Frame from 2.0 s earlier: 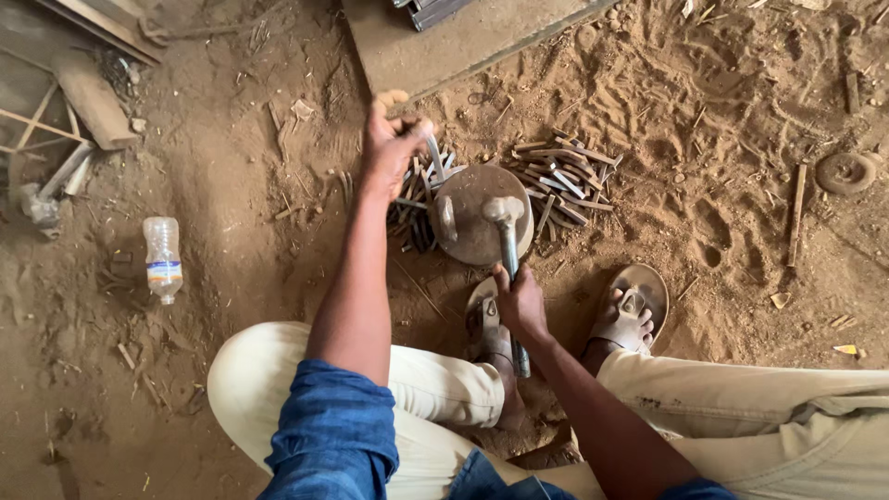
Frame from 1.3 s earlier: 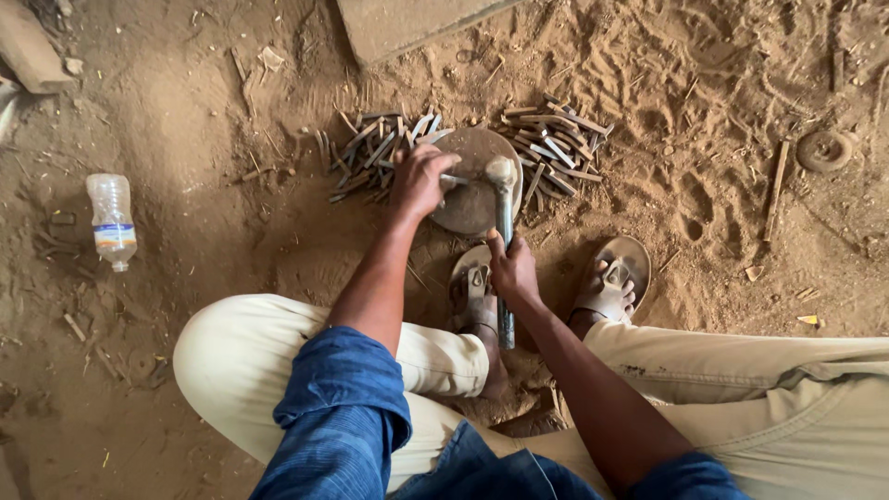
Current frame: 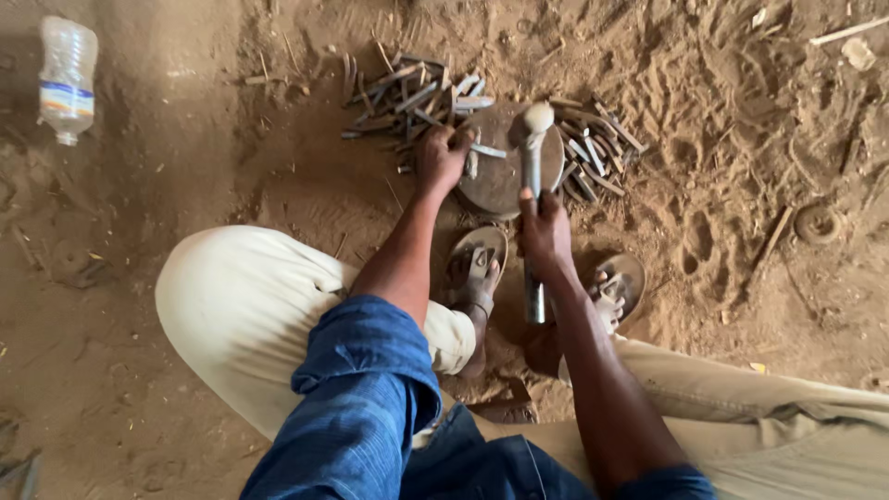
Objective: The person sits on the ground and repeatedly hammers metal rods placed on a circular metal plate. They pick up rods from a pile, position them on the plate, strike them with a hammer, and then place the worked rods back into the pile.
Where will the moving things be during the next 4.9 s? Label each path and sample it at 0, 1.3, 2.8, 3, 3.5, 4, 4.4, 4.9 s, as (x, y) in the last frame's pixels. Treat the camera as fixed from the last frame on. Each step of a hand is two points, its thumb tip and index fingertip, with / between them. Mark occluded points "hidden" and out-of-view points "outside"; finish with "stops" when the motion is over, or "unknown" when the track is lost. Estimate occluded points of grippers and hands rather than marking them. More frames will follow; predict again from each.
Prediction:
metal hammer: (533, 187) (532, 198) (522, 149) (523, 147) (521, 197) (542, 202) (545, 196) (526, 190)
short gray metal rod: (479, 149) (474, 132) hidden hidden hidden hidden hidden hidden
short gray metal rod: hidden hidden hidden hidden (572, 72) (482, 140) (489, 141) (482, 138)
left hand: (473, 131)/(457, 133) (457, 119)/(453, 139) (592, 149)/(593, 149) (591, 150)/(588, 146) (566, 72)/(567, 74) (481, 141)/(484, 134) (485, 121)/(464, 131) (487, 129)/(474, 141)
right hand: (523, 190)/(525, 207) (524, 200)/(526, 215) (513, 207)/(512, 216) (513, 210)/(511, 221) (514, 207)/(520, 211) (538, 200)/(530, 220) (539, 196)/(534, 213) (520, 195)/(519, 205)

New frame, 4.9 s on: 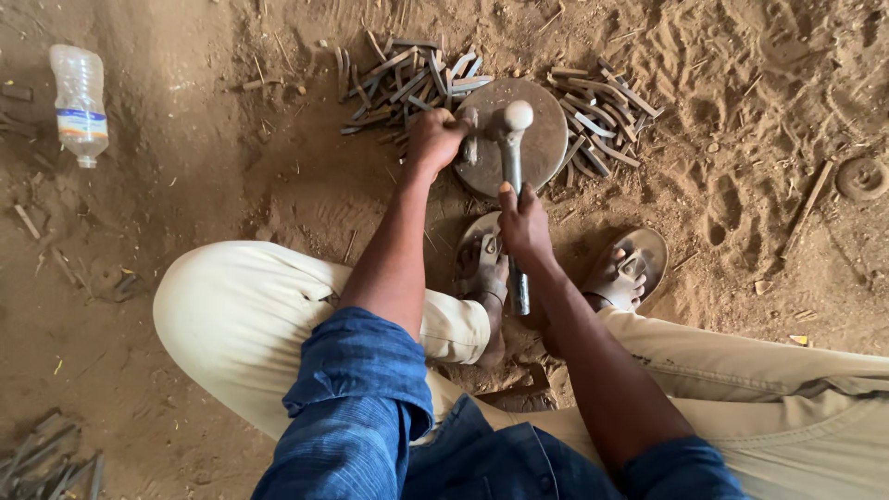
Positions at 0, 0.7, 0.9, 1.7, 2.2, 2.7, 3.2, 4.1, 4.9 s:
metal hammer: (513, 181) (511, 189) (569, 146) (553, 159) (515, 171) (509, 181) (519, 174) (691, 139) (544, 181)
short gray metal rod: (465, 129) (466, 132) (474, 127) (469, 131) (476, 128) (464, 140) (467, 123) (491, 121) (476, 149)
right hand: (505, 187)/(507, 197) (504, 190)/(507, 196) (563, 159)/(551, 158) (534, 167)/(543, 165) (506, 178)/(507, 185) (507, 177)/(515, 181) (511, 176)/(523, 177) (610, 139)/(591, 127) (528, 188)/(532, 211)

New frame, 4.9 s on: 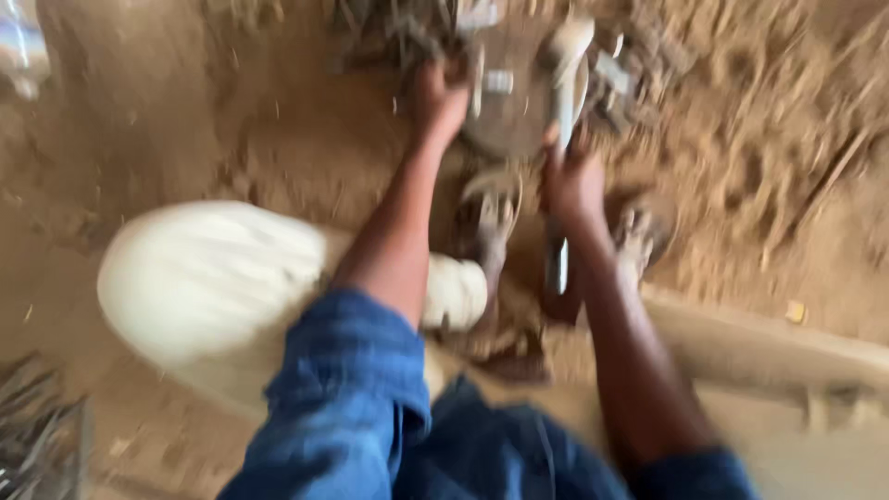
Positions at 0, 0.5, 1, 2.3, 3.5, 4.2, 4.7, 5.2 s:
metal hammer: (563, 125) (532, 114) (550, 129) (526, 129) (572, 117) (579, 237) (719, 138) (707, 166)
short gray metal rod: (486, 81) (465, 55) (477, 59) (468, 68) (450, 10) stops
left hand: (462, 49)/(447, 64) (468, 34)/(449, 48) (468, 39)/(458, 58) (466, 30)/(453, 34) (661, 86)/(638, 66) (654, 50)/outside (468, 40)/outside (516, 80)/(563, 8)
right hand: (544, 132)/(545, 159) (526, 117)/(531, 139) (534, 127)/(536, 152) (520, 121)/(520, 136) (546, 128)/(544, 151) (563, 123)/(547, 148) (690, 118)/(674, 127) (676, 166)/(722, 171)

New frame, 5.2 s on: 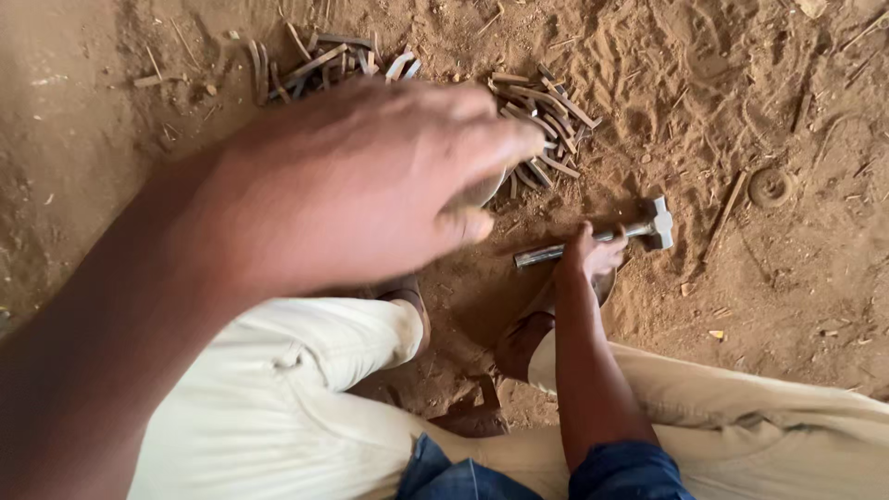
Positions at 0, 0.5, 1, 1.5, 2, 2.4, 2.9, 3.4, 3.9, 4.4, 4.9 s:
metal hammer: (608, 239) (596, 248) (596, 248) (596, 248) (596, 248) (596, 248) (596, 248) (602, 240) (608, 239) (625, 226) (484, 223)
curved rusty metal rod: (571, 106) (568, 124) (469, 118) (434, 129) (467, 117) (466, 114) (417, 148) (451, 215) (448, 205) (451, 203) (458, 191)
left hand: (453, 222)/(483, 160) (426, 205)/(454, 141) (394, 176)/(394, 152) (422, 166)/(418, 111) (423, 154)/(414, 122) (420, 145)/(416, 126) (384, 150)/(380, 150) (451, 233)/(448, 242) (449, 221)/(450, 233) (457, 213)/(464, 230) (460, 198)/(468, 215)
right hand: (584, 236)/(620, 238) (575, 146)/(578, 131) (463, 133)/(454, 131) (419, 152)/(418, 134) (441, 130)/(433, 132) (447, 127)/(432, 131) (565, 188)/(593, 191) (605, 231)/(614, 242) (599, 231)/(629, 236) (633, 191)/(635, 198) (503, 218)/(503, 218)

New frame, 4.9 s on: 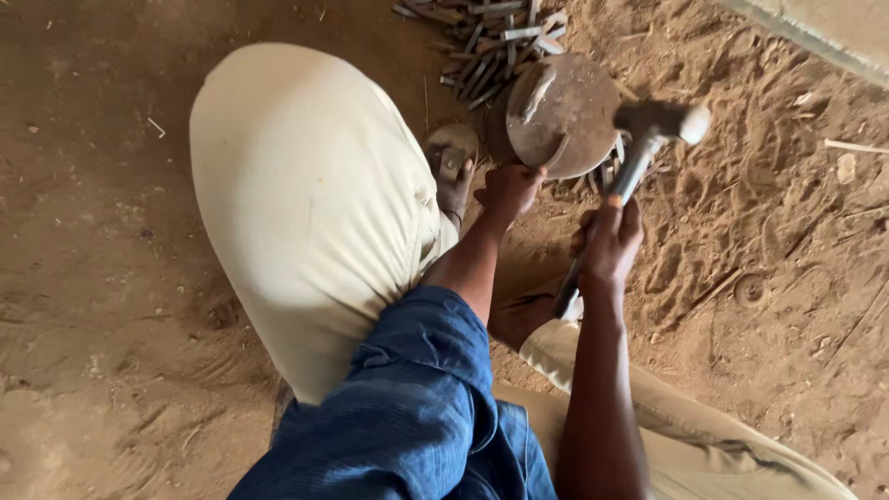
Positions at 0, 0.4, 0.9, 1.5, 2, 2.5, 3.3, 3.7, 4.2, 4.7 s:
metal hammer: (625, 183) (656, 174) (623, 176) (612, 180) (579, 201) (640, 197) (635, 203) (640, 232) (670, 223) (669, 224)
curved rusty metal rod: (553, 156) (553, 150) (555, 143) (560, 140) (534, 152) (552, 131) (561, 208) (571, 214) (583, 223) (533, 145)
left hand: (545, 164)/(533, 184) (543, 164)/(532, 189) (544, 168)/(535, 178) (550, 158)/(534, 177) (532, 157)/(515, 169) (532, 151)/(515, 169) (537, 219)/(526, 209) (570, 201)/(578, 169) (567, 215)/(574, 208) (520, 163)/(522, 147)
right hand: (613, 195)/(602, 197) (635, 187)/(624, 187) (609, 191)/(595, 207) (600, 198)/(589, 213) (581, 200)/(582, 206) (620, 204)/(592, 196) (615, 207)/(594, 214) (635, 232)/(614, 235) (653, 227)/(631, 228) (656, 214)/(634, 218)

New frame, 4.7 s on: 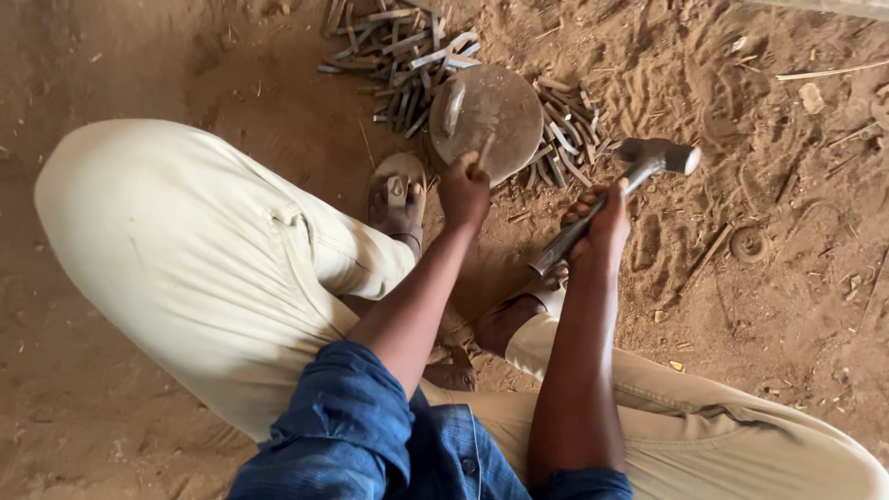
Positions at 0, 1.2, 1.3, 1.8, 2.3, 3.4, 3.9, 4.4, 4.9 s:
metal hammer: (618, 192) (540, 184) (541, 181) (508, 172) (665, 192) (525, 170) (522, 179) (608, 199) (595, 247)
curved rusty metal rod: (483, 153) (479, 118) (476, 117) (473, 112) (482, 107) (471, 103) hidden hidden hidden
left hand: (479, 172)/(478, 157) (458, 99)/(451, 97) (461, 99)/(455, 96) (470, 98)/(462, 109) (467, 89)/(458, 101) (451, 82)/(445, 103) (405, 58)/(399, 79) (550, 103)/(548, 96) (555, 113)/(553, 103)
right hand: (621, 184)/(600, 193) (528, 185)/(521, 202) (525, 185)/(522, 202) (498, 180)/(496, 197) (575, 173)/(566, 162) (512, 178)/(510, 197) (507, 184)/(509, 201) (592, 194)/(577, 201) (567, 250)/(595, 261)

